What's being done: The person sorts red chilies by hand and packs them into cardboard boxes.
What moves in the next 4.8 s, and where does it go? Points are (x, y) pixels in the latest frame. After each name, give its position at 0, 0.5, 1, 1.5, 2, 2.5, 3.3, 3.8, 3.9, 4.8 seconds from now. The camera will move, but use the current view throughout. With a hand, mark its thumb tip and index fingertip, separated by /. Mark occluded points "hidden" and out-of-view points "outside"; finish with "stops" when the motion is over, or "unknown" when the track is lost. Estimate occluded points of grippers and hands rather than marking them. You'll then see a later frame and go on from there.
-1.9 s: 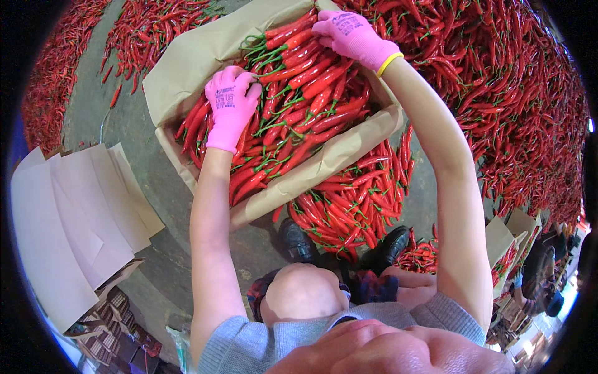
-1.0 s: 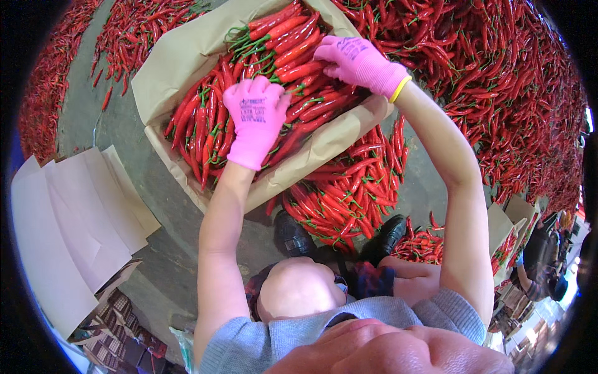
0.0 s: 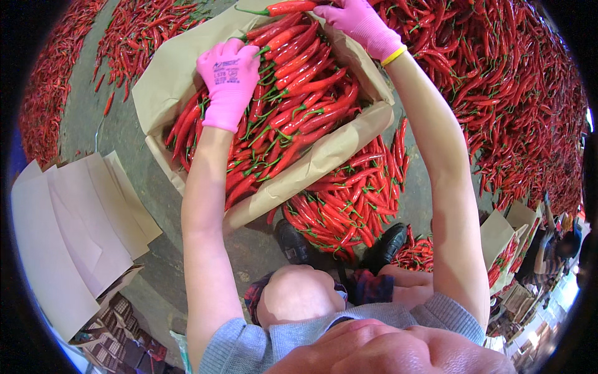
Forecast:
red chili: (290, 7) (288, 12) (281, 31) (272, 32) (276, 30) (276, 30) hidden hidden hidden hidden
bunch of red chilies: hidden hidden hidden hidden hidden hidden hidden (407, 133) (401, 132) (392, 142)
left hand: (255, 58)/(255, 49) (256, 52)/(249, 50) (242, 59)/(243, 50) (245, 45)/(230, 30) (230, 57)/(211, 41) (225, 65)/(208, 56) (320, 88)/(316, 81) (408, 137)/(392, 131) (411, 139)/(394, 133) (397, 153)/(386, 126)
right hand: (315, 9)/(305, 1) (305, 22)/(308, 17) (304, 22)/(300, 17) (300, 16)/(291, 13) (298, 18)/(293, 7) (357, 37)/(348, 22) (401, 198)/(399, 190) (414, 182)/(416, 176) (419, 189)/(421, 184) (425, 110)/(426, 102)

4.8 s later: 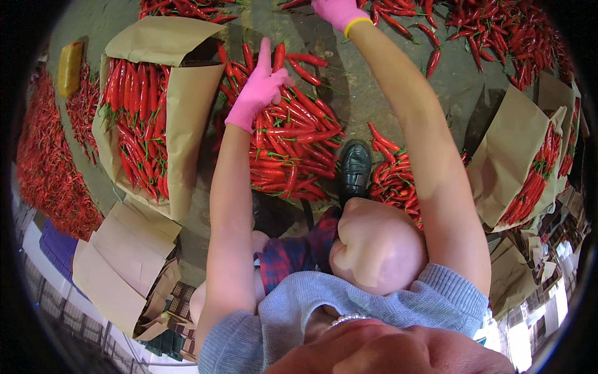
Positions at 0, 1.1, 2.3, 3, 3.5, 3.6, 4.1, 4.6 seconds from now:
bunch of red chilies: (278, 61) (228, 84) (315, 30) (262, 59) (349, 5) (343, 7) (309, 59) (253, 78)
handful of red chilies: hidden (299, 20) (343, 0) (322, 27) outside (378, 6) (361, 75) (349, 75)
left hand: (284, 70)/(269, 48) (229, 93)/(225, 80) (323, 51)/(316, 39) (269, 67)/(270, 57) (347, 23)/(344, 13) (342, 20)/(335, 15) (317, 78)/(311, 50) (263, 76)/(264, 66)
right hand: outside (312, 28)/(311, 18) (355, 5)/outside (342, 34)/(332, 17) outside (377, 24)/outside (380, 81)/(373, 57) (365, 83)/(358, 66)

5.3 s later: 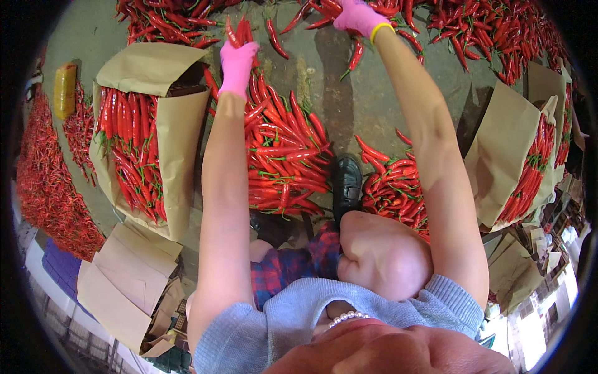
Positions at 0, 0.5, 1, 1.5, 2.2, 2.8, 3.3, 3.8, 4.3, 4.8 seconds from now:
bunch of red chilies: (240, 36) (271, 55) (274, 74) (315, 7) outside (342, 85) (309, 131) (231, 144) (258, 102) (278, 159)
handful of red chilies: (327, 9) (335, 93) (340, 79) hidden hidden hidden hidden hidden hidden hidden
left hand: (257, 43)/(250, 35) (259, 51)/(270, 39) (294, 80)/(292, 76) (339, 11)/(340, 3) outside (349, 93)/(349, 80) (314, 138)/(312, 123) (236, 152)/(233, 138) (258, 105)/(254, 84) (278, 175)/(264, 154)
right hand: (337, 23)/(337, 11) (345, 110)/(344, 82) (336, 104)/(333, 81) (333, 4)/outside outside (357, 100)/(355, 71) (313, 151)/(304, 114) (243, 166)/(231, 140) (254, 120)/(253, 95) (279, 183)/(269, 162)

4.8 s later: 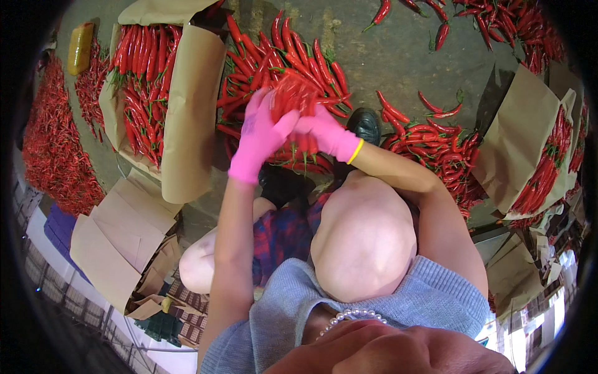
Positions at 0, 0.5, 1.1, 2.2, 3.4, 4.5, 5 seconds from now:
bunch of red chilies: (294, 101) (281, 79) (320, 89) outside (399, 8) (356, 122) (369, 62)
left hand: (293, 116)/(279, 95) (284, 85)/(273, 71) (320, 90)/(317, 71) outside (391, 18)/outside (350, 128)/(332, 105) (367, 60)/(361, 50)
right hand: (293, 125)/(284, 105) (279, 94)/(272, 72) (320, 101)/(314, 83) outside (399, 20)/outside (369, 129)/(355, 94) (374, 67)/(368, 54)

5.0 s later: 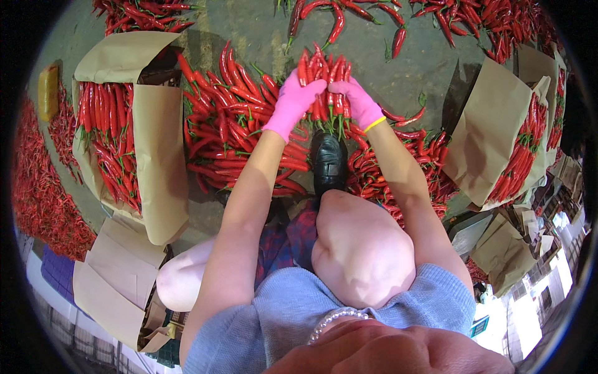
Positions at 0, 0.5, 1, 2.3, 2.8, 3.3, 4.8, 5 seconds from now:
bunch of red chilies: (324, 82) (353, 97) (379, 119) (279, 70) (128, 107) (136, 94) (114, 124) (114, 124)
red chili: hidden hidden hidden hidden hidden hidden (81, 118) (84, 132)
left hand: (322, 82)/(316, 70) (349, 102)/(351, 89) (365, 111)/(383, 111) (263, 77)/(274, 59) (116, 97)/(102, 76) (146, 104)/(106, 86) (98, 148)/(85, 146) (89, 166)/(85, 164)
right hand: (330, 87)/(323, 73) (358, 99)/(346, 86) (369, 107)/(371, 114) (269, 83)/(256, 60) (120, 81)/(122, 74) (132, 99)/(140, 107) (83, 111)/(75, 105) (86, 124)/(79, 121)

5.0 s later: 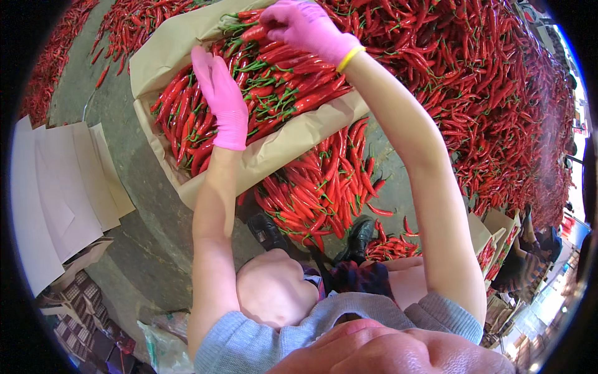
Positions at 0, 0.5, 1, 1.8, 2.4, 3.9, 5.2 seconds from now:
red chili: (256, 32) (275, 28) (275, 28) (275, 28) hidden hidden hidden
left hand: (217, 57)/(197, 48) (258, 65)/(251, 51) (237, 67)/(231, 51) (240, 71)/(219, 54) (280, 34)/(267, 12) (247, 13)/(230, 20) (240, 24)/(233, 23)
right hand: (270, 33)/(264, 19) (316, 56)/(306, 40) (319, 94)/(310, 84) (341, 46)/(343, 23) (279, 99)/(276, 59) (262, 36)/(264, 13) (260, 36)/(264, 12)

